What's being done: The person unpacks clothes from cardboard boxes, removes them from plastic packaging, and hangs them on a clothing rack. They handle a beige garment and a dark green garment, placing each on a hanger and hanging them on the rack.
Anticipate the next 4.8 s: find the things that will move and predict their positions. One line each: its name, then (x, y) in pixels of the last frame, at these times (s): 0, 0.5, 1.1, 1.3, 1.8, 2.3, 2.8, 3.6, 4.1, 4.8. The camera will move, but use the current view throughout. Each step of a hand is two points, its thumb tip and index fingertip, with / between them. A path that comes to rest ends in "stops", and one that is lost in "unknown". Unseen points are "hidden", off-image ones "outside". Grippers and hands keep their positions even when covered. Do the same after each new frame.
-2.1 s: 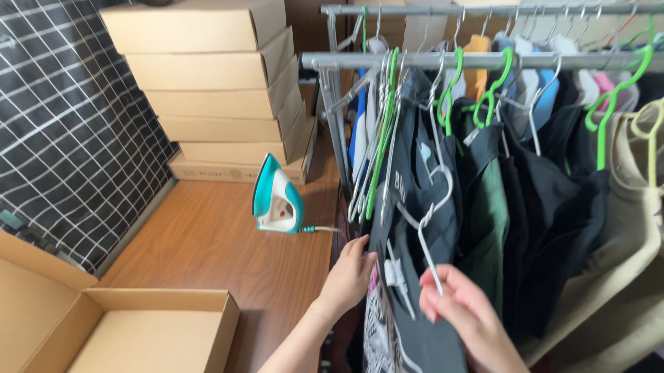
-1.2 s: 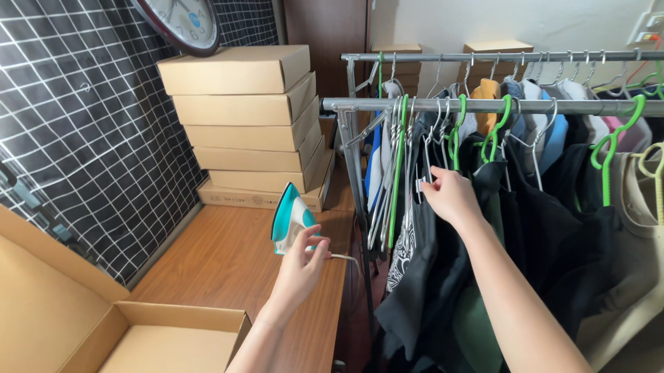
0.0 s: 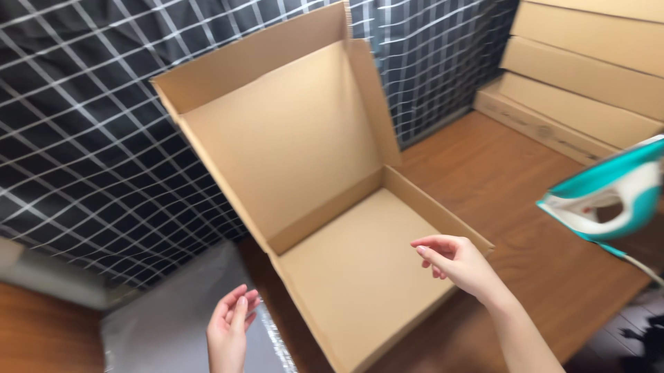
brown cardboard mailer box: (337, 223) (337, 223) (343, 216) (363, 231) (395, 246) (398, 258) (380, 260) (397, 211) (379, 214) (378, 222)
left hand: (243, 300)/(245, 288) (236, 281)/(237, 271) (277, 241)/(264, 233) (277, 259)/(280, 254) (300, 335)/(319, 310) (329, 364)/outside (333, 357)/(326, 366) (288, 346)/(265, 308) (286, 309)/(246, 287) (254, 292)/(252, 258)
right hand: (420, 251)/(411, 250) (413, 182)/(408, 175) (403, 148)/(398, 153) (418, 170)/(414, 166) (496, 207)/(481, 204) (496, 211)/(484, 221) (479, 240)/(488, 260) (523, 147)/(486, 159) (468, 142)/(461, 127) (470, 100)/(438, 119)

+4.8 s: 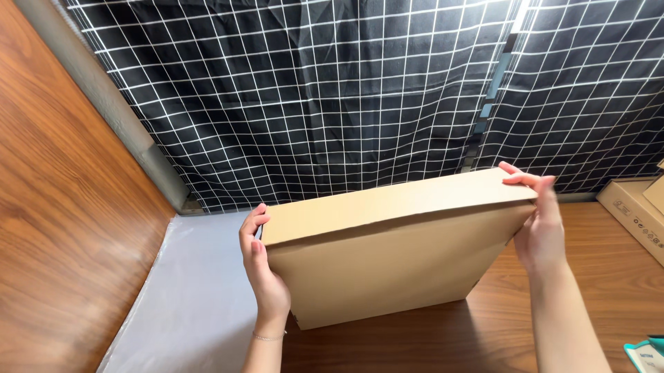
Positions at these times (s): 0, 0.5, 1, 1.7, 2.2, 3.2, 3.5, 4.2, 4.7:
brown cardboard mailer box: (392, 249) (401, 255) (391, 274) (382, 293) outside outside outside outside outside
left hand: (253, 242)/(270, 220) (262, 286)/(268, 249) (291, 341)/(290, 308) outside/(293, 359) outside outside outside outside outside
right hand: (552, 174)/(509, 182) (555, 233)/(546, 203) (519, 304)/(507, 282) (505, 324)/(508, 315) (414, 364)/(407, 342) outside outside outside outside

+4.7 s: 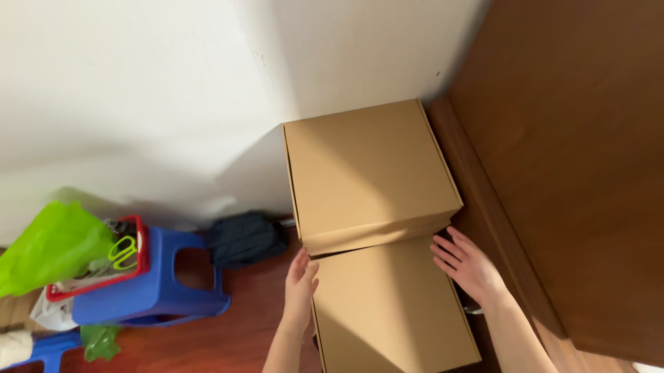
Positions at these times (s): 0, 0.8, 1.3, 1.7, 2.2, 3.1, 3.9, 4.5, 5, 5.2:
brown cardboard mailer box: (389, 309) (389, 309) (389, 309) (389, 309) (389, 309) (384, 303) outside outside outside outside
left hand: (315, 263)/(305, 250) (339, 349)/(331, 333) outside outside outside (321, 348)/(317, 357) outside outside outside outside
right hand: (456, 240)/(449, 230) outside/(536, 359) outside outside (484, 352)/(487, 346) (458, 321)/(464, 326) outside outside outside outside

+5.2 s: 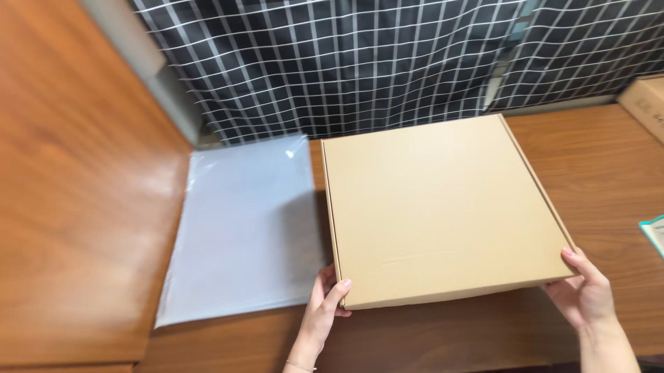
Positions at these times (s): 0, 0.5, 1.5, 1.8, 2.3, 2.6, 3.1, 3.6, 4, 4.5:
brown cardboard mailer box: (438, 209) (435, 195) (437, 193) (468, 196) (458, 153) (431, 148) (421, 153) stops
clear plastic zip bag: hidden hidden hidden hidden (463, 219) (463, 219) (442, 236) (443, 246) (427, 205) (266, 224)
folded beige garment: hidden hidden hidden hidden (445, 234) (445, 234) (445, 234) (446, 248) (424, 206) (254, 223)
left hand: (346, 282)/(342, 265) (353, 244)/(351, 239) (371, 256)/(359, 276) (381, 231)/(370, 241) (367, 96)/(319, 56) (359, 111)/(332, 93) (394, 224)/(368, 192) (404, 232)/(355, 225) (373, 193)/(365, 195) (209, 218)/(204, 212)
right hand: (565, 252)/(556, 237) (548, 234)/(532, 228) (555, 229)/(553, 238) (621, 200)/(615, 201) (658, 57)/(654, 26) (548, 68)/(567, 39) (482, 199)/(498, 172) (487, 226)/(488, 222) (491, 181)/(477, 170) (327, 216)/(336, 185)

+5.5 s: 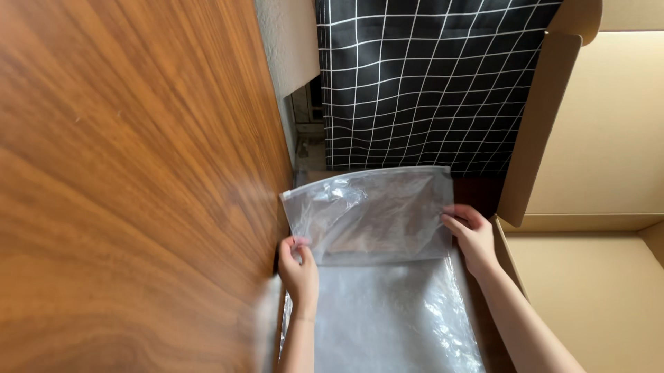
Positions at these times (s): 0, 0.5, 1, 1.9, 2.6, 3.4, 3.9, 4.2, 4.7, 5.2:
clear plastic zip bag: (371, 218) (372, 275) (379, 296) (379, 313) (380, 319) (384, 335) (384, 328) (383, 325) (382, 331) outside
folded beige garment: (373, 220) (356, 221) stops
left hand: (299, 246)/(303, 240) (304, 337)/(301, 306) (309, 365)/(325, 348) (303, 360)/(323, 359) (282, 366)/(300, 369) (278, 367)/(291, 370) (305, 368)/(315, 364) (303, 365)/(314, 361) outside/(327, 372) outside
right hand: (440, 217)/(447, 206) (451, 322)/(460, 314) outside (338, 361)/(348, 364) outside/(449, 370) (459, 365)/(461, 372) (448, 372)/outside outside outside/(418, 347) (388, 321)/(387, 323)

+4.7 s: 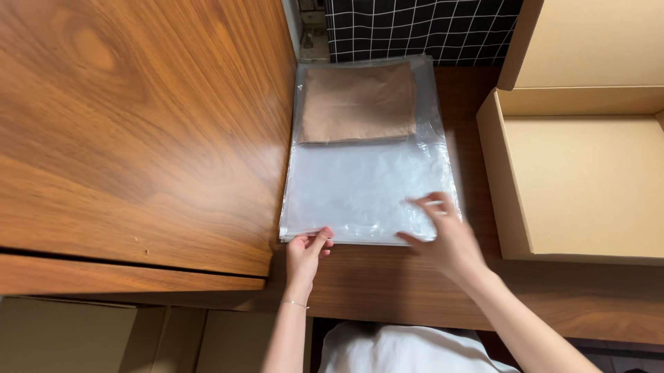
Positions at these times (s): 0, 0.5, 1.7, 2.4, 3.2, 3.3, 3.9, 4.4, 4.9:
clear plastic zip bag: (365, 155) (359, 146) (369, 103) (378, 141) (386, 145) (387, 150) (421, 103) stops
folded beige garment: (358, 103) (358, 103) (362, 104) (361, 190) (373, 264) (366, 295) (343, 225) (386, 127) (375, 115)
left hand: (331, 228)/(328, 232) (352, 233)/(359, 264) (381, 131)/(389, 129) (363, 228)/(366, 223) (339, 282)/(335, 263) (323, 301)/(337, 295) (313, 220)/(318, 202) (360, 115)/(333, 119) (341, 144)/(324, 126)
right hand: (400, 239)/(407, 203) (378, 170)/(377, 174) (396, 83)/(399, 81) (391, 103)/(398, 78) (355, 150)/(354, 128) (356, 149)/(355, 128) (371, 154)/(351, 208) (411, 139)/(414, 129) (414, 147)/(428, 131)

